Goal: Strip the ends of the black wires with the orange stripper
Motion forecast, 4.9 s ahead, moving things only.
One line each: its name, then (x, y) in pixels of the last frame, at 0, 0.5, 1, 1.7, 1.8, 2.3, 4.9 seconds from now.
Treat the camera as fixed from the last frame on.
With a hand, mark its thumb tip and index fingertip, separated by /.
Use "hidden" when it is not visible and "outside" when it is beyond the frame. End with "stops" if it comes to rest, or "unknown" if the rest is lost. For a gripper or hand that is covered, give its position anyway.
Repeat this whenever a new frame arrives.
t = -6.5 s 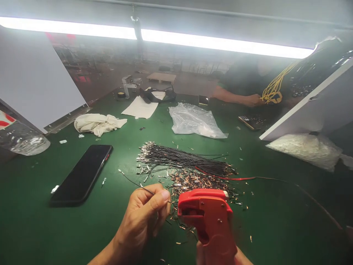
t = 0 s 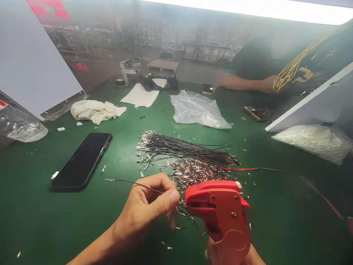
orange wire stripper: hidden hidden hidden (228, 210) (227, 207) (233, 194) hidden
black wire with metal terminal: (146, 187) (146, 183) (141, 195) (147, 207) (148, 210) (133, 202) (176, 183)
left hand: (179, 191)/(171, 208) (176, 185)/(171, 202) (182, 192)/(180, 203) (185, 200)/(182, 217) (184, 200)/(182, 218) (177, 190)/(170, 212) (198, 198)/(195, 214)

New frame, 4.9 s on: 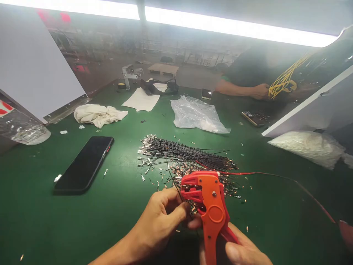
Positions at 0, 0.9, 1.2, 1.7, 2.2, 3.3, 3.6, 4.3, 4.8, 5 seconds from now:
orange wire stripper: hidden (224, 205) (217, 214) (214, 208) (220, 200) (208, 203) (205, 204) (238, 195) (233, 194) (229, 193)
black wire with metal terminal: (176, 188) (180, 188) (184, 184) hidden hidden hidden hidden hidden hidden hidden
left hand: (197, 202)/(195, 218) (196, 202)/(179, 213) (190, 196)/(180, 216) (184, 211)/(183, 223) (186, 219)/(187, 229) (179, 209)/(178, 227) (178, 205)/(176, 225) (169, 184)/(172, 192) (201, 263)/outside (201, 251)/(189, 238)

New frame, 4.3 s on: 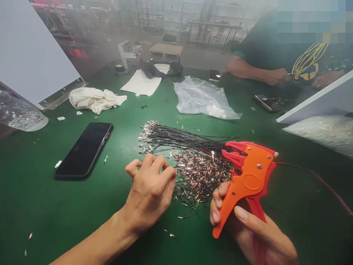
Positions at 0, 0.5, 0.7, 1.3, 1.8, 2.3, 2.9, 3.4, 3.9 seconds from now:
orange wire stripper: (249, 185) (242, 184) (238, 182) (234, 188) (227, 201) (229, 198) (233, 196) (236, 203) (230, 212)
black wire with metal terminal: hidden hidden hidden hidden (185, 186) (177, 178) (180, 178) (162, 159) (168, 168)
left hand: (170, 171)/(173, 179) (202, 248)/(190, 253) (202, 236)/(191, 223) (179, 187)/(190, 187) (203, 194)/(204, 208) (193, 184)/(194, 198) (195, 188)/(195, 191) (159, 153)/(164, 157) (158, 157)/(166, 161)
right hand: (239, 207)/(223, 194) (236, 201)/(221, 189) (232, 199)/(219, 186) (243, 213)/(218, 197) (243, 245)/(204, 219) (236, 232)/(205, 218) (241, 229)/(211, 215) (236, 252)/(208, 218) outside/(202, 241)

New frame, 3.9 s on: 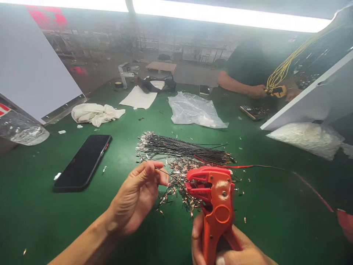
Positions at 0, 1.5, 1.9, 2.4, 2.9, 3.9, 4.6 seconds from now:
orange wire stripper: (219, 211) (217, 201) (213, 199) (207, 204) (211, 207) (217, 206) (219, 206)
black wire with metal terminal: (163, 172) (145, 179) (141, 178) (146, 187) (153, 206) (158, 215) (160, 215)
left hand: (155, 162)/(162, 166) (165, 180)/(161, 194) (160, 178)/(164, 188) (165, 183)/(168, 204) (172, 203)/(178, 211) (166, 208)/(172, 225) (167, 209)/(170, 231)
right hand: outside/(195, 240) (217, 257)/(197, 217) (220, 252)/(195, 208) (210, 263)/(188, 215) (209, 252)/(189, 220) (216, 236)/(201, 234) (219, 237)/(206, 241)

